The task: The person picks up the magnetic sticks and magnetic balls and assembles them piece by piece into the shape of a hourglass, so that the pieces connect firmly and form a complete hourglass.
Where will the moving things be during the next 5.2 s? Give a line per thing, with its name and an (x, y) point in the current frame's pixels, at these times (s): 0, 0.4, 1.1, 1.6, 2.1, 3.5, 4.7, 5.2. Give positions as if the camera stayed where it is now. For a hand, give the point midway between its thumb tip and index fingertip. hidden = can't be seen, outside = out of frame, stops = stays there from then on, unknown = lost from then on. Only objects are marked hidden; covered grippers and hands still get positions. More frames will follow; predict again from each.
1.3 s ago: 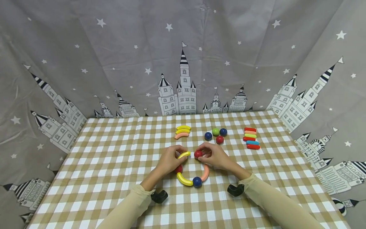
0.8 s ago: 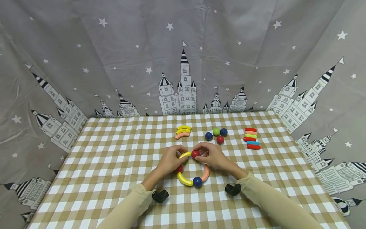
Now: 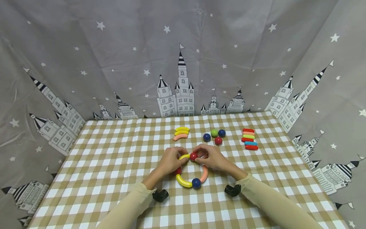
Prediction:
right hand: (187, 156) (192, 156) (194, 164) (193, 164) (193, 164) (194, 161) (191, 157) (191, 157)

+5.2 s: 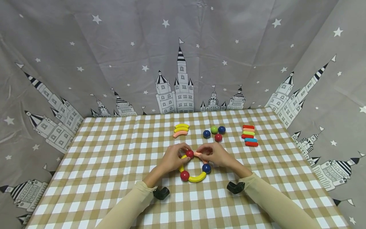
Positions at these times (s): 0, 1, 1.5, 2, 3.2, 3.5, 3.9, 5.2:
ring of curved magnetic sticks and balls: (194, 166) (195, 162) (197, 159) stops
right hand: (191, 154) (197, 158) (198, 150) (199, 148) (239, 143) (242, 143) (241, 144) (237, 145)

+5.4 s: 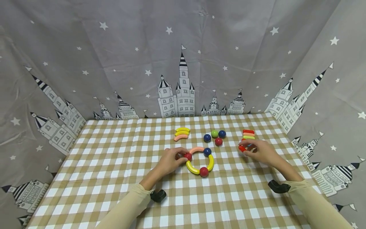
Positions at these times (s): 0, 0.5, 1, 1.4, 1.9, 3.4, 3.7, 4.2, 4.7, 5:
red straight magnetic stick: (243, 149) (229, 146) (216, 145) (211, 145) (208, 146) stops
right hand: (234, 149) (221, 146) (209, 144) (204, 144) (202, 145) (205, 144) (214, 144) (231, 142) (242, 141) (243, 144)

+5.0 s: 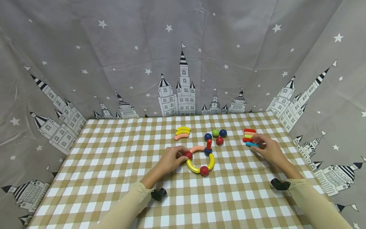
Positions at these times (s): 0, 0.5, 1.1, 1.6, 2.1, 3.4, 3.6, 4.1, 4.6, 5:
light blue straight magnetic stick: (252, 145) (248, 147) (248, 147) (248, 147) (248, 147) (239, 141) (236, 141) (227, 145) (216, 153) (208, 160)
right hand: (244, 143) (241, 146) (240, 146) (240, 146) (240, 146) (231, 140) (228, 140) (219, 145) (208, 153) (200, 160)

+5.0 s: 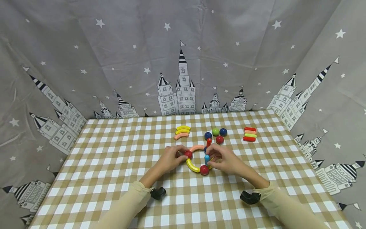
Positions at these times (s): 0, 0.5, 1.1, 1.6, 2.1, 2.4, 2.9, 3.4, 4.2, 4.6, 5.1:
red magnetic ball: (188, 155) (188, 155) (188, 155) (188, 155) (188, 159) (191, 165) (195, 170) (195, 170) (202, 172) stops
red straight magnetic stick: (209, 142) (209, 142) (209, 142) (209, 144) (203, 141) (196, 140) (193, 144) (193, 144) (191, 149) stops
light blue straight magnetic stick: (207, 160) (204, 163) (204, 164) (205, 164) (209, 160) (213, 153) (213, 152) (213, 151) (214, 146) stops
left hand: (182, 154) (182, 153) (183, 154) (183, 153) (182, 158) (183, 165) (184, 159) (187, 148) (185, 152) stops
right hand: (200, 159) (197, 162) (197, 164) (196, 166) (200, 162) (204, 155) (206, 156) (206, 157) (206, 152) stops

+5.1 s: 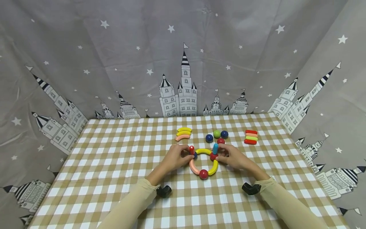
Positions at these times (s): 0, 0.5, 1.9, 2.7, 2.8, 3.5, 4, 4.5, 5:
red straight magnetic stick: (250, 142) (250, 142) (250, 142) (247, 145) (246, 145) (245, 145) (239, 148) (228, 153) (216, 159)
right hand: (207, 154) (208, 154) (242, 139) (238, 143) (238, 143) (236, 143) (231, 146) (220, 152) (208, 158)

